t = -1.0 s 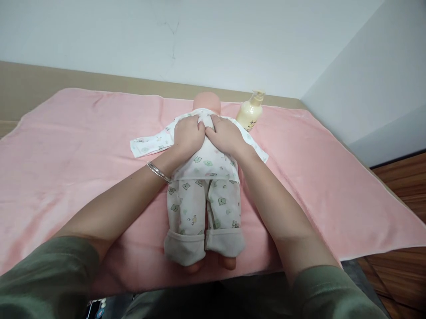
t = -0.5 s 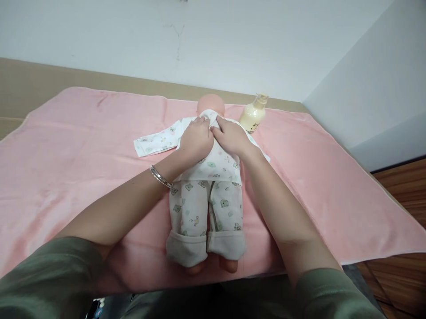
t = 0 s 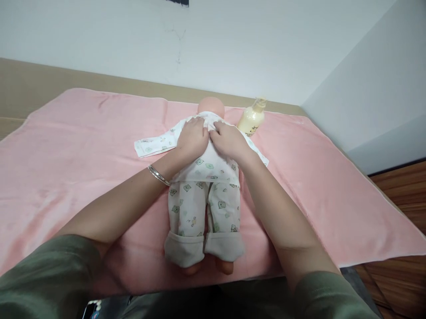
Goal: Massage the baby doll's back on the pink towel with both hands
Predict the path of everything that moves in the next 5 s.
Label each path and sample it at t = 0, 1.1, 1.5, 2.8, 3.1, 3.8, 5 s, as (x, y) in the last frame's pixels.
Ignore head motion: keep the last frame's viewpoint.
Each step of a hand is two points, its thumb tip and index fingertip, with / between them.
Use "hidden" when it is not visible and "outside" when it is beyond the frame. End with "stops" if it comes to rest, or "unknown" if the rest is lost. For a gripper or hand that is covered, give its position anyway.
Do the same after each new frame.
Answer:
left hand: (204, 127)/(204, 119) (206, 130)/(208, 121) (205, 131)/(205, 122) (201, 130)/(205, 118) (199, 129)/(206, 118) (202, 130)/(206, 118) (205, 130)/(209, 130)
right hand: (212, 129)/(210, 131) (214, 129)/(213, 126) (213, 130)/(210, 129) (213, 136)/(216, 127) (211, 136)/(212, 134) (211, 129)/(213, 119) (215, 129)/(210, 132)

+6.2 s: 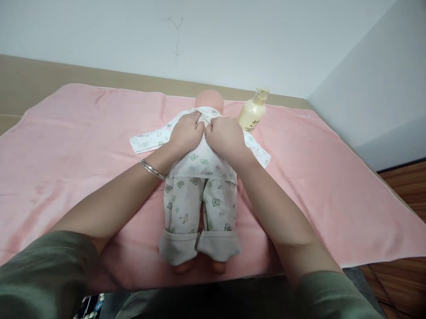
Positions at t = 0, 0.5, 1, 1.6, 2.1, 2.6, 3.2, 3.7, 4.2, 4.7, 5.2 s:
left hand: (200, 121)/(206, 120) (200, 122)/(201, 114) (200, 122)/(201, 113) (200, 119)/(202, 112) (202, 122)/(205, 128) (199, 118)/(201, 117) unknown
right hand: (213, 126)/(210, 136) (210, 122)/(211, 130) (209, 120)/(213, 117) (207, 119)/(213, 117) (208, 117)/(212, 119) (207, 121)/(208, 127) (207, 127)/(209, 137) (210, 121)/(212, 132) (212, 118)/(210, 115) (211, 119)/(210, 117) (210, 128)/(209, 137)

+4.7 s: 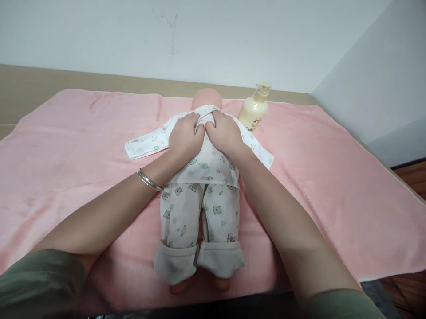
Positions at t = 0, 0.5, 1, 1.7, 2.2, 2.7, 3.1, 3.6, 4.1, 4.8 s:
left hand: (200, 124)/(202, 115) (198, 120)/(201, 115) (201, 128)/(198, 125) (201, 124)/(197, 132) (203, 128)/(199, 134) (198, 118)/(201, 127) (199, 119)/(202, 118) (198, 123)/(200, 126) (198, 118)/(203, 125) (196, 118)/(205, 117)
right hand: (209, 120)/(208, 118) (208, 129)/(208, 139) (209, 120)/(211, 123) (208, 120)/(212, 133) (207, 119)/(209, 125) (204, 126)/(207, 141) (206, 120)/(206, 110) (206, 120)/(205, 116) (210, 126)/(210, 138) (210, 130)/(210, 138)

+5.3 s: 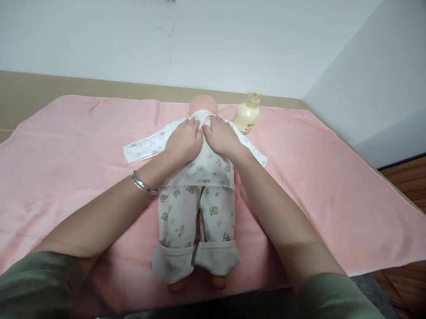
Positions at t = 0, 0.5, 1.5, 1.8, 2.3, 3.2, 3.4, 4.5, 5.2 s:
right hand: (205, 124)/(210, 118) (202, 124)/(209, 115) (207, 129)/(208, 140) (210, 123)/(210, 129) (206, 125)/(207, 131) (205, 122)/(207, 123) (203, 126)/(206, 122) (207, 116)/(203, 99) (200, 125)/(195, 120)

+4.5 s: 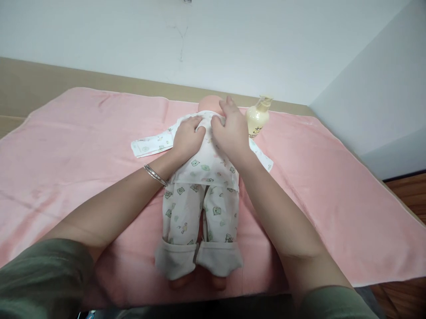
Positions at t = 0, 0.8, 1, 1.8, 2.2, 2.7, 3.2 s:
left hand: (201, 126)/(208, 117) (200, 126)/(206, 118) (202, 123)/(211, 121) (199, 126)/(205, 118) (199, 127)/(208, 119) (200, 122)/(206, 118) (244, 69)/(258, 86)
right hand: (216, 117)/(214, 100) (209, 125)/(203, 120) (211, 121)/(203, 108) (211, 125)/(205, 114) (208, 128)/(202, 125) (270, 82)/(264, 61) (251, 91)/(245, 94)

